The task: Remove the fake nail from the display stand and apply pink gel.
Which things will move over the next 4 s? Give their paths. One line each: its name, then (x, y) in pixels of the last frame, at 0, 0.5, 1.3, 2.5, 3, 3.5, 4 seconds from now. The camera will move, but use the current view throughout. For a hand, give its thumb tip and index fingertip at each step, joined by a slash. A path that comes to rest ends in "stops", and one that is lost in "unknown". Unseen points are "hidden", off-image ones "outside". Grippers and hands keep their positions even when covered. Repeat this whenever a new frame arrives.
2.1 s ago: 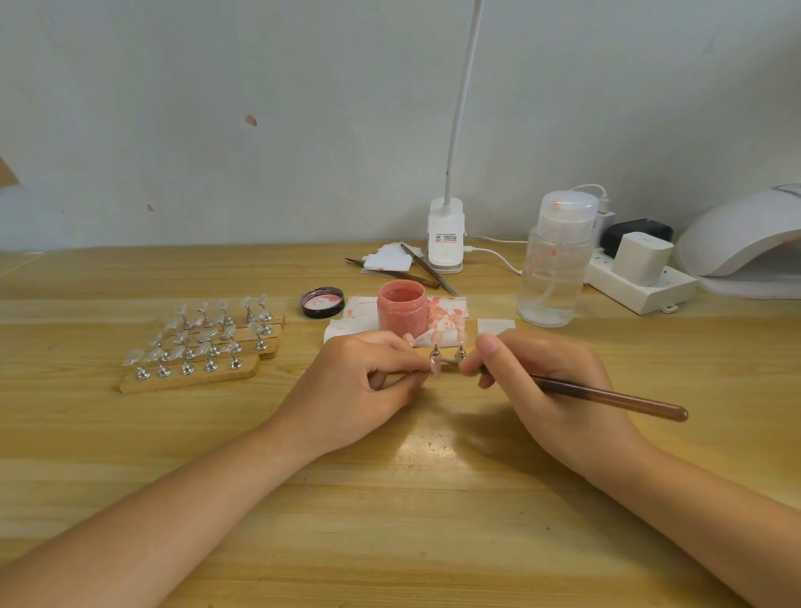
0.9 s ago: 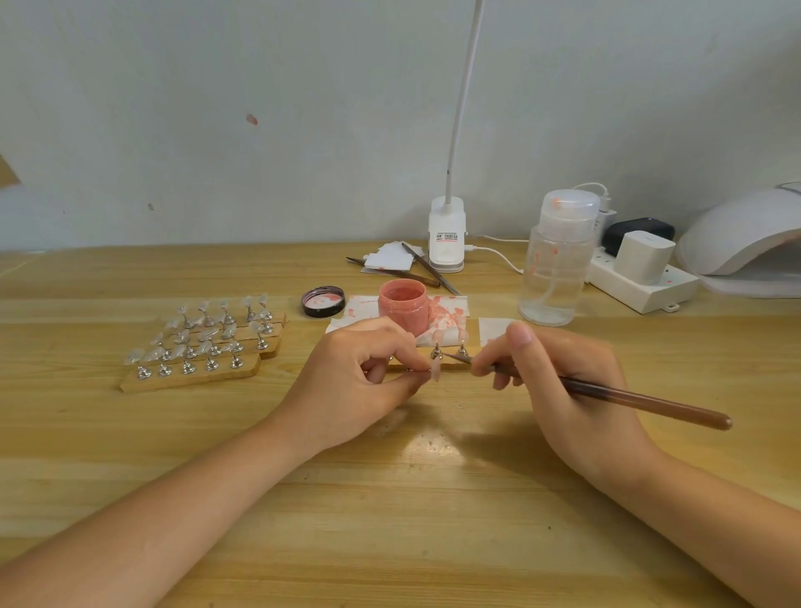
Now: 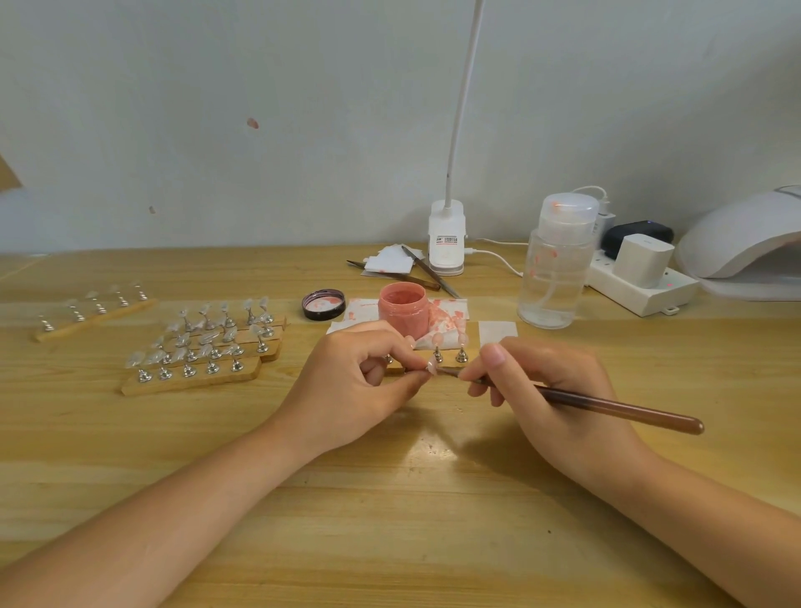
brown nail brush: (569, 399) (572, 389) (560, 399) (586, 393) (570, 395) (569, 392) (563, 397)
right hand: (481, 340)/(452, 377) (490, 333)/(478, 322) (491, 338)/(452, 375) (508, 329)/(464, 379) (492, 336)/(455, 390) (501, 330)/(461, 376) (494, 339)/(453, 389)

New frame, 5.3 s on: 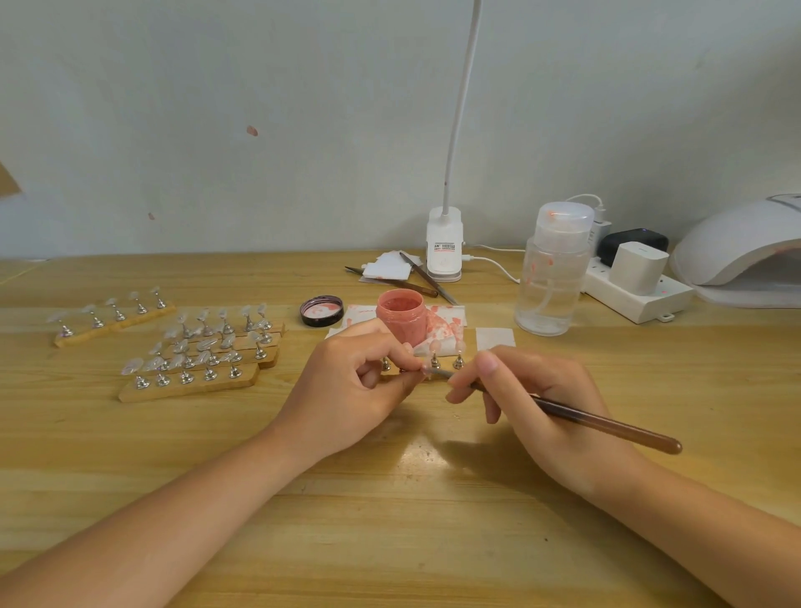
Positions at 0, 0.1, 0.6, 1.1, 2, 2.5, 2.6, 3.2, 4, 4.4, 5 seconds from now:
brown nail brush: (553, 407) (568, 409) (601, 394) (557, 410) (579, 413) (556, 411) (576, 412) (572, 409) (519, 399) (513, 413) (540, 370)
fake nail on metal holder: (425, 370) (426, 370) (428, 362) (425, 360) (428, 363) (429, 367) (429, 367) (426, 365) (433, 373) (440, 376) (483, 353)
left hand: (427, 373)/(433, 369) (427, 374)/(432, 372) (427, 371)/(439, 366) (422, 371)/(440, 363) (421, 371)/(440, 362) (420, 375)/(441, 362) (419, 376)/(441, 365) (418, 376)/(436, 367) (433, 382)/(448, 366) (452, 391)/(460, 367) (404, 371)/(388, 322)
right hand: (481, 352)/(444, 389) (494, 349)/(453, 397) (542, 321)/(487, 361) (487, 345)/(446, 380) (502, 344)/(457, 390) (481, 352)/(444, 394) (498, 349)/(456, 401) (498, 346)/(459, 402) (421, 397)/(447, 336) (429, 388)/(440, 383) (480, 353)/(486, 322)

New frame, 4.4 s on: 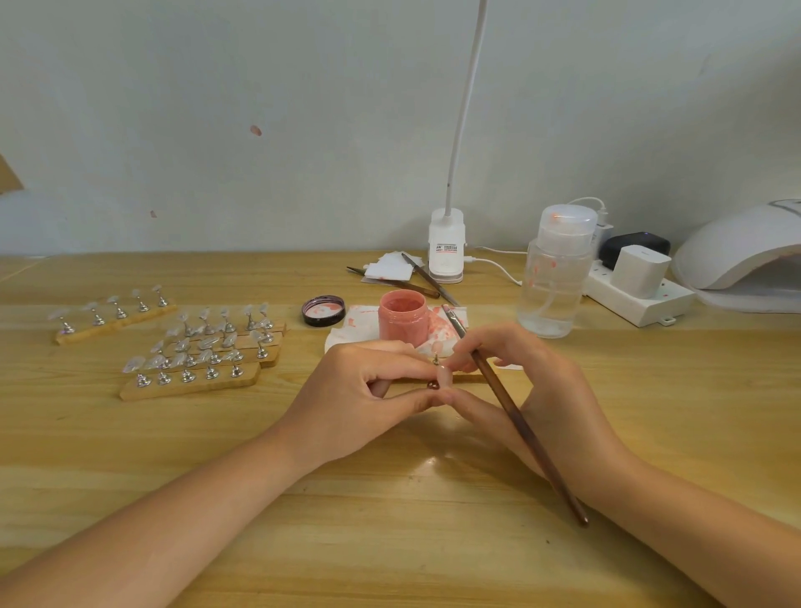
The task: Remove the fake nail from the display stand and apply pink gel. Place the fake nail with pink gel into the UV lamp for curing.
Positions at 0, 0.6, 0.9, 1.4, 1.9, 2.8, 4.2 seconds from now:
brown nail brush: (514, 415) (542, 372) (539, 370) (529, 400) (527, 380) stops
wooden nail display stand: (456, 372) (435, 372) (434, 372) (438, 370) (444, 367) outside outside
fake nail on metal holder: (442, 377) (485, 354) (488, 354) (488, 354) (497, 347) outside hidden
left hand: (454, 392)/(462, 369) (406, 372)/(391, 322) (407, 375)/(386, 335) (408, 381)/(389, 348) (410, 374)/(388, 346) (790, 317)/(781, 283) (775, 311)/outside
right hand: (431, 389)/(443, 384) (482, 354)/(488, 323) (480, 353)/(488, 320) (518, 350)/(477, 333) (574, 326)/(555, 325) outside outside

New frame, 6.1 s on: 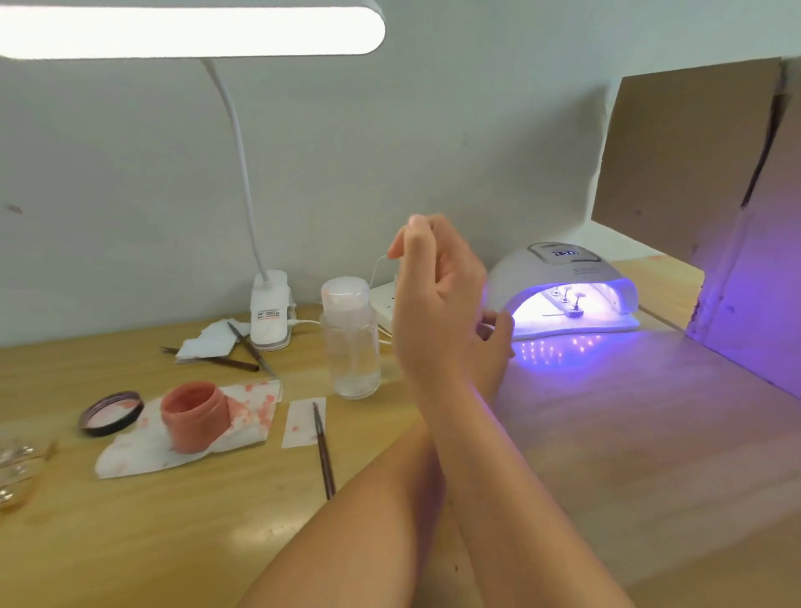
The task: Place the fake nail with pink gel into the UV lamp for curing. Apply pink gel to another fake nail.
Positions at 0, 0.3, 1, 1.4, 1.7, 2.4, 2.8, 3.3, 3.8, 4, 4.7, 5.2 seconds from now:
brown nail brush: (325, 464) (325, 464) (325, 464) (325, 464) (339, 475) (278, 355) (277, 272) (235, 317) (201, 343) (205, 341) (267, 323) (266, 314)
wooden nail display stand: hidden outside outside outside outside (199, 501) (198, 489) (194, 487) (197, 484) (190, 486) (196, 485) (179, 496)
fake nail on metal holder: hidden hidden outside outside outside (158, 488) (164, 472) (165, 468) (170, 463) (166, 464) (175, 461) (174, 468)

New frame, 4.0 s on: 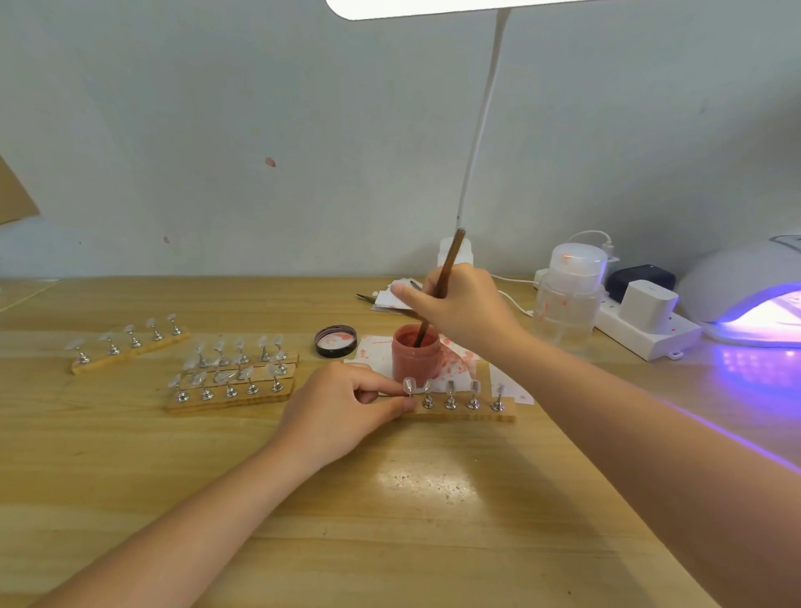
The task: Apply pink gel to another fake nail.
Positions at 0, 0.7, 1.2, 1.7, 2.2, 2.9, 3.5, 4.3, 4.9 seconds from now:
brown nail brush: (439, 288) (497, 279) (516, 268) (551, 414) (545, 451) (546, 448) (535, 437) (538, 442) (540, 446)
fake nail on metal holder: (409, 390) (411, 389) (415, 394) (415, 389) (421, 400) stops
left hand: (421, 399)/(424, 399) (420, 396)/(419, 405) (423, 399)/(424, 408) (420, 398)/(422, 396) (423, 411)/(430, 404) (422, 410)/(427, 406) (421, 412)/(429, 408) (421, 414)/(432, 413) (420, 413)/(435, 412)
right hand: (389, 279)/(428, 312) (465, 244)/(467, 297) (487, 222)/(468, 273) (470, 364)/(470, 374) (470, 392)/(445, 416) (474, 398)/(446, 431) (469, 387)/(444, 409) (471, 394)/(444, 426) (474, 389)/(451, 420)

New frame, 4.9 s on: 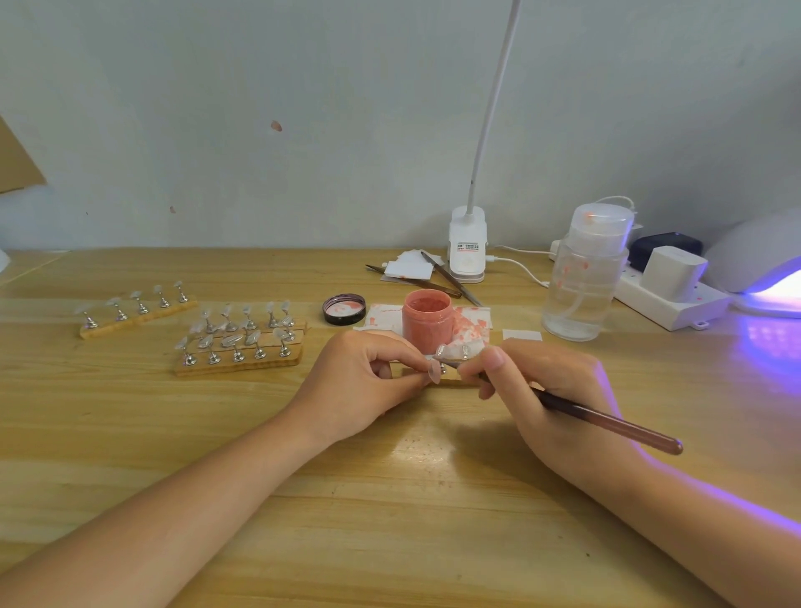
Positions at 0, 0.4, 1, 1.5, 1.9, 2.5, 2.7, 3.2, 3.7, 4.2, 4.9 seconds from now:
brown nail brush: (561, 405) (559, 402) (567, 405) (552, 404) (557, 406) (555, 401) (576, 413) (559, 405) (573, 397) (571, 412) (558, 408)
left hand: (431, 377)/(448, 373) (428, 377)/(448, 371) (428, 376)/(447, 369) (427, 375)/(445, 368) (424, 378)/(443, 367) (431, 375)/(446, 365) (431, 373)/(446, 364) (432, 373)/(445, 364) (441, 366)/(435, 371) stops
right hand: (491, 344)/(464, 382) (485, 345)/(457, 378) (485, 355)/(462, 397) (456, 362)/(457, 358) (480, 352)/(452, 390) (487, 343)/(455, 381) (494, 351)/(462, 397) (483, 344)/(458, 383) (518, 334)/(475, 376) (506, 339)/(460, 386) (484, 345)/(454, 377)

